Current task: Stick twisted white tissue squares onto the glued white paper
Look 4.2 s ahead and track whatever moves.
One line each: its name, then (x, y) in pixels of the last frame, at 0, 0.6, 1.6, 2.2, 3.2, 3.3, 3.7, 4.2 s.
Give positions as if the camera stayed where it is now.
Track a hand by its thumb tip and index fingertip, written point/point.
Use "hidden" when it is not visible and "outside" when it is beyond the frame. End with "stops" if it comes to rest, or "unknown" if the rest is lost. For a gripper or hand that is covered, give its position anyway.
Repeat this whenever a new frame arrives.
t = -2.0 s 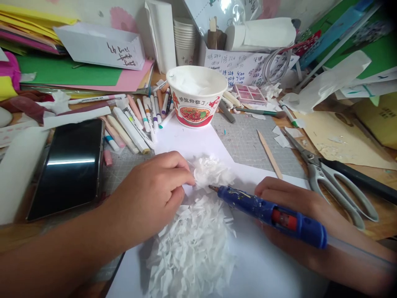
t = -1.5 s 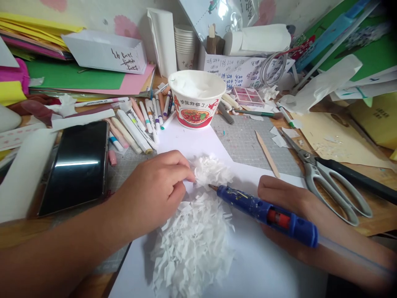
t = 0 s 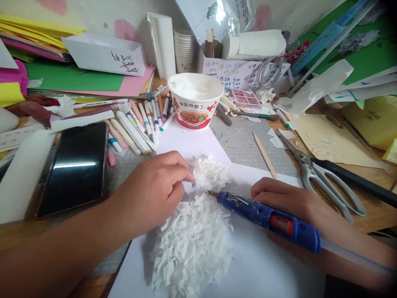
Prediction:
blue hot glue gun: (269, 219) (274, 221) (273, 222) (275, 222) (259, 219) (262, 218) (268, 216) (270, 213)
right hand: (262, 219)/(267, 228) (267, 219)/(268, 226) (268, 213)/(279, 226) (267, 215)/(283, 228) (253, 213)/(262, 226) (254, 212)/(268, 226) (261, 215)/(270, 224) (265, 210)/(274, 222)

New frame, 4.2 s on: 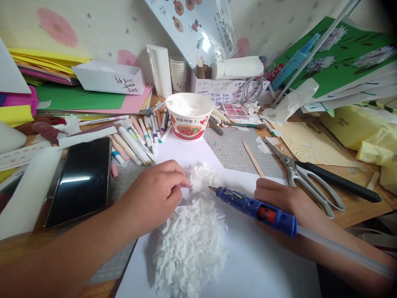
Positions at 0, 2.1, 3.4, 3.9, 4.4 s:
blue hot glue gun: (257, 209) (367, 149) stops
white paper sheet with tissue flowers: (215, 234) (220, 219) hidden hidden (250, 222)
flat wooden stick: (254, 160) (254, 160) (310, 179) (317, 185) (335, 155)
gray-handled scissors: (296, 172) (296, 172) (295, 173) (300, 170) (304, 183)
left hand: (178, 182)/(190, 188) (143, 293)/(152, 289) unknown
right hand: (256, 210)/(264, 220) (377, 174)/(366, 171) (307, 184)/(304, 176) (308, 187)/(306, 181) (324, 150)/(303, 146)

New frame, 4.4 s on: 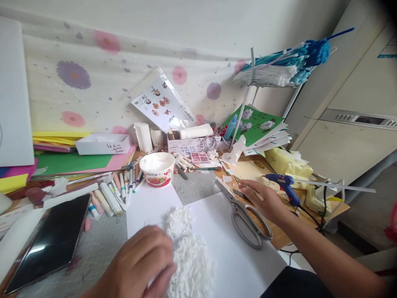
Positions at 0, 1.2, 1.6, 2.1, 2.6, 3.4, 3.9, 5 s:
green patterned tweezers: hidden hidden hidden (219, 161) (240, 195) (235, 212) (226, 216) (215, 209)
stack of white tissue squares: (157, 164) (154, 164) (181, 171) (188, 189) stops
left hand: (167, 256)/(170, 269) (161, 211)/(158, 217) (159, 203)/(159, 206) (172, 196)/(177, 186) (180, 188)/(183, 178) (197, 216)/(196, 219) (196, 214)/(194, 216) (189, 221)/(195, 227)
right hand: (244, 188)/(238, 185) (157, 168)/(159, 164) (186, 169)/(190, 168) (214, 170)/(212, 167) (242, 185)/(229, 190) (232, 205)/(227, 220) (218, 216)/(212, 224) (207, 209)/(206, 221)

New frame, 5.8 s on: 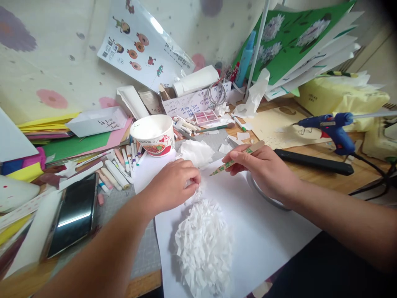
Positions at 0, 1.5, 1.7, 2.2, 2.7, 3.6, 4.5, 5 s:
green patterned tweezers: (236, 160) (245, 180) (238, 188) (227, 183) (222, 175) (237, 137) (227, 161) (204, 176)
white tissue square: hidden (208, 186) (208, 185) (201, 185) (202, 189) (201, 194) hidden hidden
white tissue square: hidden hidden hidden hidden hidden hidden (205, 181) (195, 190)
left hand: (194, 184)/(194, 189) (201, 191)/(200, 195) (199, 192)/(198, 196) (190, 189)/(192, 192) (191, 193)/(192, 198) (195, 185)/(197, 188) (193, 187)/(198, 186) (197, 180)/(193, 184)
right hand: (229, 153)/(227, 166) (230, 182)/(228, 195) (219, 195)/(216, 198) (210, 188)/(210, 192) (208, 179)/(211, 187) (225, 134)/(224, 151) (211, 184)/(217, 179) (210, 192)/(209, 193)

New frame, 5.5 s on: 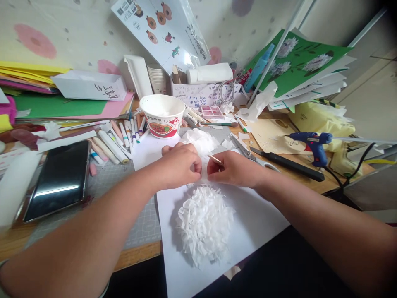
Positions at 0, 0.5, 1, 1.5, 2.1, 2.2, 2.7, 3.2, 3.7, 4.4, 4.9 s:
green patterned tweezers: (216, 161) (242, 173) (229, 177) (239, 167) (237, 183) (239, 179) (236, 176) (231, 172) (262, 145) (214, 134) (201, 134)
white tissue square: (204, 170) (206, 172) (206, 172) (208, 176) (208, 177) (207, 177) (205, 177) (204, 179) (204, 181) hidden hidden
left hand: (196, 175)/(197, 178) (196, 176)/(196, 178) (200, 177)/(198, 179) (204, 174)/(202, 178) (202, 170)/(201, 174) (197, 171)/(199, 174) (196, 174)/(199, 176) (197, 175)/(202, 178) (199, 171)/(202, 174) (180, 144)/(184, 145) (184, 148)/(186, 145)
right hand: (214, 177)/(213, 177) (225, 176)/(221, 181) (214, 180)/(213, 184) (225, 172)/(223, 176) (221, 188)/(217, 190) (225, 185)/(220, 187) (222, 180)/(218, 181) (219, 180)/(215, 181) (252, 138)/(248, 156) (212, 140)/(207, 139) (200, 144)/(199, 146)

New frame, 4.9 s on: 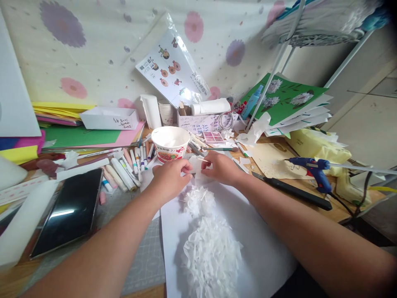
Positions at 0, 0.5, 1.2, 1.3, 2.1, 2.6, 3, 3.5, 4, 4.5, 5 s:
green patterned tweezers: (205, 161) (229, 158) (265, 185) (261, 191) (237, 224) (250, 200) (226, 186) (237, 175) (246, 170) (231, 198) (222, 205)
white tissue square: (197, 170) (209, 175) (213, 196) (213, 198) (211, 203) (211, 209) (208, 207) hidden hidden hidden hidden
white tissue square: hidden hidden hidden hidden hidden hidden (217, 189) (216, 186) (199, 202) (206, 203) (206, 199)
left hand: (190, 175)/(192, 172) (204, 177)/(202, 180) (200, 210)/(200, 214) (197, 209)/(200, 214) (194, 210)/(202, 217) (194, 218)/(207, 223) (188, 197)/(189, 204) (207, 187)/(207, 181) (199, 198)/(196, 200) (201, 207)/(199, 209) (201, 208)/(200, 211)
right hand: (205, 171)/(204, 172) (216, 170)/(214, 170) (252, 185)/(246, 196) (247, 192)/(242, 202) (221, 225)/(215, 227) (242, 202)/(238, 206) (227, 198)/(221, 189) (225, 186)/(227, 190) (236, 169)/(224, 180) (213, 204)/(213, 216) (206, 213)/(208, 216)

